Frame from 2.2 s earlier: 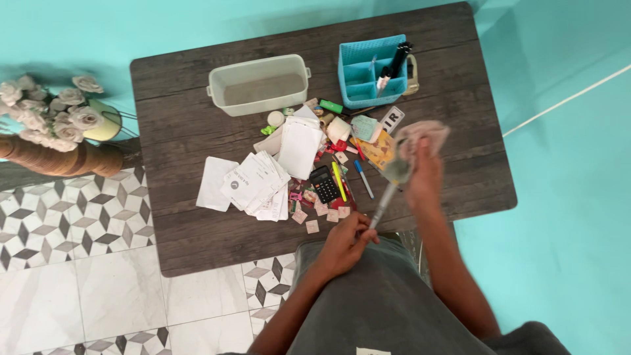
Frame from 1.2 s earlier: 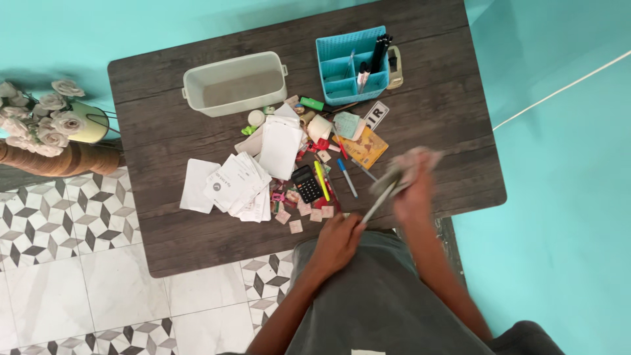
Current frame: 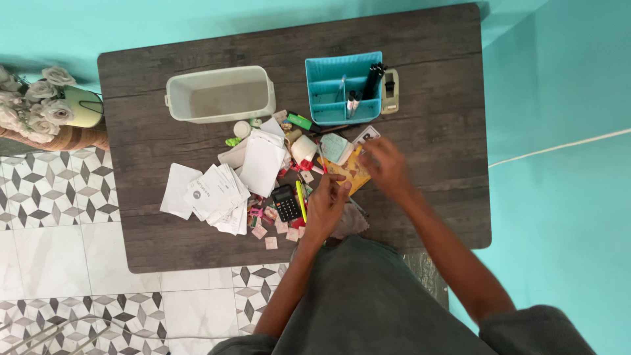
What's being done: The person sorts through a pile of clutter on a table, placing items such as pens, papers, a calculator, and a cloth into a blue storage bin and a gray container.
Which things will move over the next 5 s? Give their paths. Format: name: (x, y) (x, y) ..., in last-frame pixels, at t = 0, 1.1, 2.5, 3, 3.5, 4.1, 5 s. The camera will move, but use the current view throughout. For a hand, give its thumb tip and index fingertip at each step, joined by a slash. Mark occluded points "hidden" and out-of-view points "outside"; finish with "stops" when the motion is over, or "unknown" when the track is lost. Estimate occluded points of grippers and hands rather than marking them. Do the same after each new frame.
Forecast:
pair of white markers with black caps: (353, 103) (353, 103) (353, 103) (360, 105) (368, 107) (356, 104) (351, 105)
left hand: (348, 185)/(341, 180) (313, 199)/(309, 198) (316, 194)/(312, 191) (328, 168)/(324, 166) (357, 135)/(356, 119) (352, 118)/(357, 109) (326, 142)/(322, 134)
right hand: (360, 157)/(359, 145) (335, 88)/(336, 85) (341, 92)/(340, 83) (371, 104)/(378, 96) (375, 113)/(382, 103) (362, 111)/(365, 99) (363, 127)/(367, 119)

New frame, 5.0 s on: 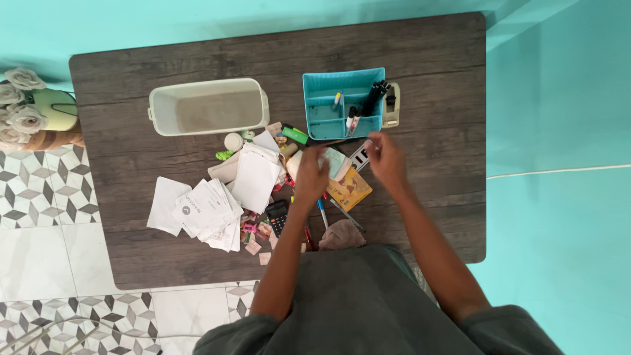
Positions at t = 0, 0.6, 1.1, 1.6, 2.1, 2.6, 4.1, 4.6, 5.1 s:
pink cloth: (341, 236) (338, 247) (350, 244) (297, 250) (300, 241) (306, 258) (288, 271) (302, 282) (305, 276)
red-capped pen: (320, 190) (320, 190) (314, 189) (275, 249) (271, 308) (262, 272) hidden (271, 330) (284, 315)
left hand: (326, 160)/(322, 151) (316, 210)/(315, 190) (323, 211)/(320, 201) (288, 272)/(285, 262) (273, 308)/(276, 297) (258, 288)/(274, 284) (274, 305)/(278, 302) (270, 312)/(277, 307) (282, 319)/(284, 313)
right hand: (365, 145)/(370, 136) (341, 259)/(337, 241) (357, 256)/(360, 246) (294, 268)/(297, 243) (291, 258)/(298, 241) (312, 276)/(307, 249) (276, 288)/(275, 267) (289, 303)/(287, 277) (297, 291)/(292, 269)

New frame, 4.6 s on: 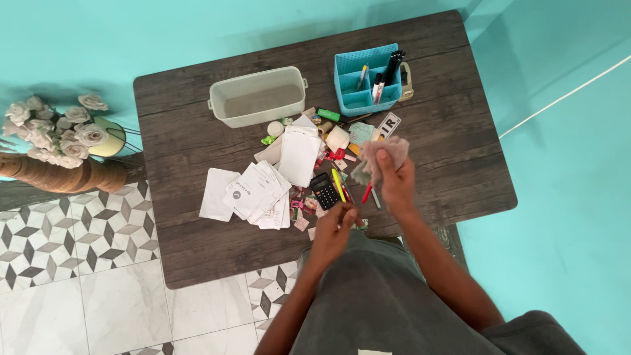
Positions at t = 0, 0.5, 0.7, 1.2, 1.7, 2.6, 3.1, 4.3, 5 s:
pink cloth: (382, 158) (379, 164) (365, 172) (371, 164) (375, 165) (364, 176) (348, 210) (369, 192) (412, 171)
red-capped pen: (371, 185) (369, 202) (357, 202) (359, 200) (362, 199) (354, 208) hidden (371, 186) (360, 187)
left hand: (353, 211)/(356, 212) (363, 221)/(361, 223) (355, 211)/(355, 211) (354, 215)/(359, 212) (356, 214)/(354, 222) (353, 209)/(352, 224) (321, 195)/(329, 195) (355, 218)/(354, 213) (340, 212)/(341, 210)
right hand: (382, 154)/(371, 152) (382, 158)/(369, 157) (366, 169)/(355, 168) (371, 162)/(362, 160) (378, 161)/(368, 158) (366, 176)/(356, 172) (345, 212)/(337, 213) (374, 188)/(362, 190) (423, 166)/(413, 162)

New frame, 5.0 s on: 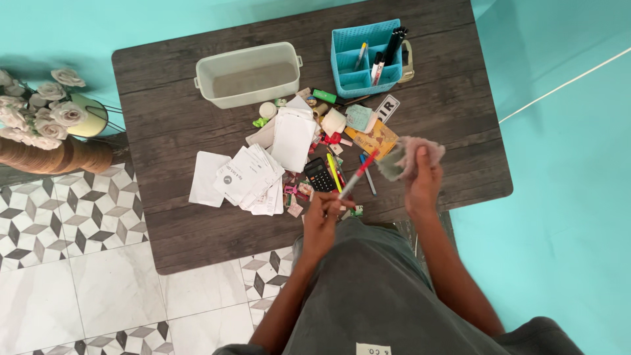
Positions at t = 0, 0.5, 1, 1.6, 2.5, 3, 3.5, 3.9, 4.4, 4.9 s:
pink cloth: (412, 157) (387, 166) (393, 160) (404, 152) (380, 174) stops
red-capped pen: (358, 175) (368, 187) (381, 185) (399, 163) (359, 83) (346, 47) (347, 49) (342, 55) stops
left hand: (337, 200)/(337, 198) (352, 203)/(358, 212) (369, 198)/(370, 210) (384, 176)/(384, 188) (337, 96)/(334, 95) (334, 44)/(331, 42) (336, 51)/(334, 47) (337, 63)/(335, 60) (337, 67)/(334, 61) (343, 108)/(341, 100)
right hand: (424, 152)/(414, 147) (389, 161)/(382, 159) (395, 155)/(386, 156) (406, 145)/(396, 145) (379, 182)/(378, 168) stops

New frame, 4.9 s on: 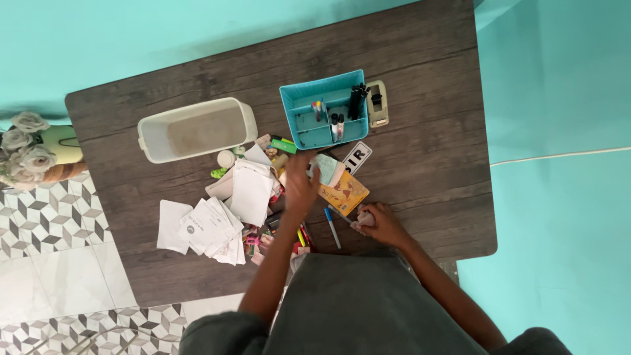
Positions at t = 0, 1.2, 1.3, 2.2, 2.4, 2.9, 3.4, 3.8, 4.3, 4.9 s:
pink cloth: (365, 219) (376, 239) (375, 237) (334, 254) (304, 274) (299, 278) (287, 288) (290, 288) (299, 284) (319, 290)
black pencil: hidden (322, 193) (331, 182) (319, 277) (311, 252) hidden hidden hidden hidden (282, 339)
left hand: (316, 165)/(313, 155) (314, 194)/(311, 186) (321, 198)/(316, 193) (303, 304)/(307, 296) (292, 289)/(297, 275) (286, 299)/(293, 300) (278, 307)/(286, 307) (278, 305)/(285, 297) (275, 322)/(280, 318) outside/(278, 352)
right hand: (361, 228)/(362, 212) (372, 241)/(373, 230) (373, 235)/(370, 226) (337, 250)/(330, 245) (302, 277)/(302, 259) (294, 276)/(293, 265) (283, 285)/(281, 274) (287, 284)/(285, 272) (296, 280)/(292, 268) (319, 288)/(315, 274)

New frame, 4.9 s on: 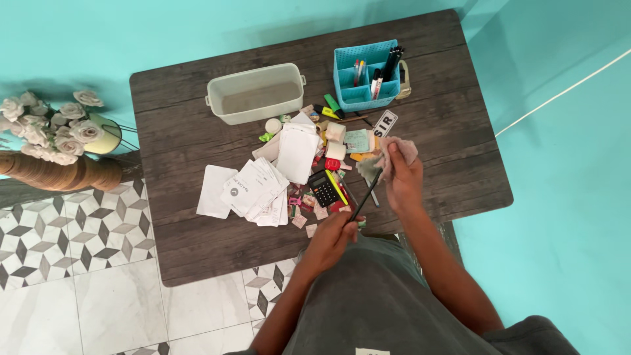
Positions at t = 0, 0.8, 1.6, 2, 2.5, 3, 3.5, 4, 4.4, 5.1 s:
pink cloth: (390, 156) (368, 173) (388, 160) (350, 184) (348, 213) (365, 174) (359, 176) (366, 174) (360, 178) (378, 166)
left hand: (354, 221)/(359, 219) (344, 202)/(351, 210) (362, 226)/(366, 213) (347, 208)/(331, 198) (313, 208)/(322, 191) (354, 215)/(357, 222) (355, 200)/(354, 208) (353, 204)/(358, 215) (351, 208)/(358, 207) (356, 214)/(354, 221)
right hand: (393, 148)/(386, 144) (364, 174)/(357, 173) (384, 158)/(379, 152) (347, 189)/(341, 180) (347, 222)/(347, 209) (362, 179)/(358, 171) (359, 178)/(354, 175) (365, 173)/(361, 168) (356, 182)/(350, 182) (375, 168)/(373, 165)

